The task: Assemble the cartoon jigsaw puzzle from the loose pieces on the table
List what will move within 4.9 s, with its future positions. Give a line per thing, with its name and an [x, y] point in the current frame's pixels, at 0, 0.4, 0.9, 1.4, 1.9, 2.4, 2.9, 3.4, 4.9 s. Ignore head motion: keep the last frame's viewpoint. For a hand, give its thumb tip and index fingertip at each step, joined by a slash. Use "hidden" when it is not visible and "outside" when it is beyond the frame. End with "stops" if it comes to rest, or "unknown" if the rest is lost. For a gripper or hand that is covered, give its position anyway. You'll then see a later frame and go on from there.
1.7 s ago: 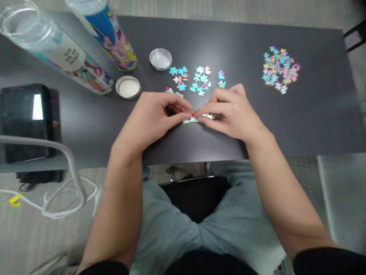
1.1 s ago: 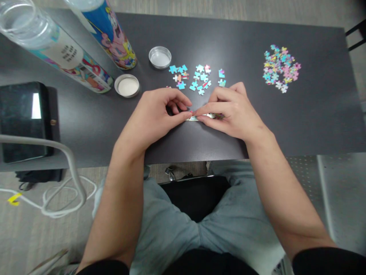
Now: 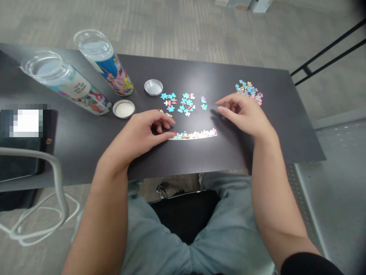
red and white puzzle piece: [192, 96] [192, 96] [192, 96] [191, 97] [195, 100] [168, 109] [160, 130] [162, 130] [164, 134]
red and teal puzzle piece: [192, 108] [192, 108] [192, 108] [192, 108] [192, 108] hidden hidden hidden [177, 104]
left hand: [176, 135]/[174, 127] [172, 135]/[168, 126] [157, 114]/[158, 112] [154, 111]/[158, 113] [162, 117]/[166, 117] [153, 112]/[158, 113] [152, 113]/[157, 113] [153, 114]/[158, 113] [156, 122]/[171, 121]
right hand: [216, 110]/[215, 107] [205, 103]/[202, 99] [200, 101]/[196, 92] [195, 100]/[190, 96] [193, 103]/[195, 98] [166, 112]/[176, 109] [159, 134]/[166, 128] [165, 131]/[166, 126] [178, 105]/[177, 103]

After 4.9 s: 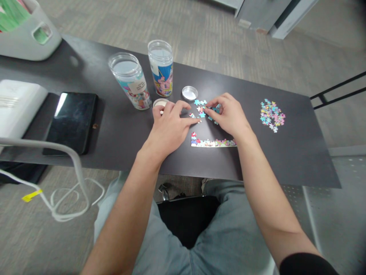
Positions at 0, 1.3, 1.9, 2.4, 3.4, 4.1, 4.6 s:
red and teal puzzle piece: [205, 110] [200, 118] [193, 130] [196, 133] stops
teal puzzle piece with red stripe: hidden hidden hidden [212, 115] [223, 116] [195, 123] [194, 126]
left hand: [188, 124]/[199, 125] [185, 113]/[191, 112] [185, 115]/[192, 111] [192, 124]/[194, 114] [192, 119]/[193, 112] [192, 116]/[189, 112] [191, 118]/[189, 112]
right hand: [206, 110]/[205, 108] [197, 121]/[198, 119] [190, 131]/[196, 132] [205, 113]/[211, 112] [221, 121]/[227, 116] [190, 124]/[191, 119] [191, 126]/[192, 119]

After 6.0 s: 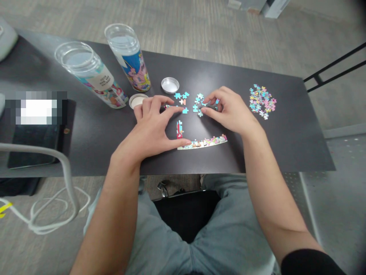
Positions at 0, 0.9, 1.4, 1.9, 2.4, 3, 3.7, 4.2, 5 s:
teal and green puzzle piece: hidden [218, 108] [217, 108] [217, 107] [212, 112] [218, 117] [218, 120] [218, 121] [195, 116]
left hand: [187, 140]/[183, 112] [171, 115]/[178, 111] [175, 111]/[178, 108] [174, 112]/[176, 109] [175, 112]/[176, 109] [175, 112]/[176, 109] [176, 124]/[175, 108] [176, 123]/[174, 108] [179, 129]/[176, 109]
right hand: [203, 111]/[203, 105] [231, 83]/[227, 81] [210, 99]/[206, 97] [217, 112]/[221, 108] [210, 116]/[209, 109] [214, 120]/[218, 117] [214, 124]/[218, 118] [217, 125]/[217, 119] [191, 117]/[193, 114]

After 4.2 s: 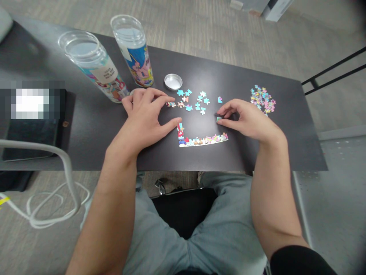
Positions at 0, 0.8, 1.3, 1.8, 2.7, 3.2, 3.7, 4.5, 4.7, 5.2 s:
teal and green puzzle piece: [219, 119] [198, 113] [178, 117] [178, 117] [181, 119] stops
turquoise puzzle piece: [203, 110] [203, 110] [203, 110] [203, 110] [203, 110] [202, 111] [185, 115] stops
turquoise edge puzzle piece: hidden hidden hidden hidden [206, 101] [206, 101] [206, 101] [206, 102] [206, 102] [208, 110]
left hand: [178, 120]/[177, 105] [180, 126]/[179, 106] [180, 128]/[179, 106] [180, 127]/[180, 106] [177, 113]/[180, 103] stops
right hand: [218, 123]/[218, 118] [194, 115]/[195, 112] [175, 115]/[176, 114] [177, 116]/[177, 115] [206, 105]/[204, 99] [200, 117]/[201, 112] [185, 119]/[185, 114] [208, 103]/[205, 97] [206, 106]/[204, 102] [205, 110]/[210, 107]

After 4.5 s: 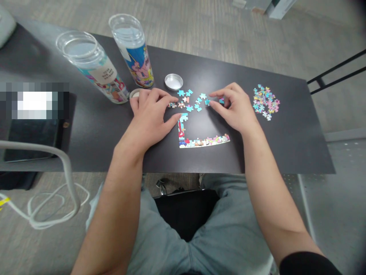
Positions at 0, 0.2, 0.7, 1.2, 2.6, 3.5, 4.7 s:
turquoise edge puzzle piece: [208, 102] [207, 102] [210, 111] [195, 118] [189, 116] stops
left hand: [178, 114]/[178, 104] [177, 114]/[179, 104] [177, 115]/[180, 105] [179, 116]/[180, 105] [178, 115]/[180, 104] [167, 105]/[172, 103] [173, 108]/[173, 106]
right hand: [209, 103]/[206, 98] [207, 106]/[205, 102] [207, 110]/[211, 108] [196, 121]/[197, 116] [200, 112]/[197, 109] [205, 108]/[204, 106] [207, 105]/[202, 102]

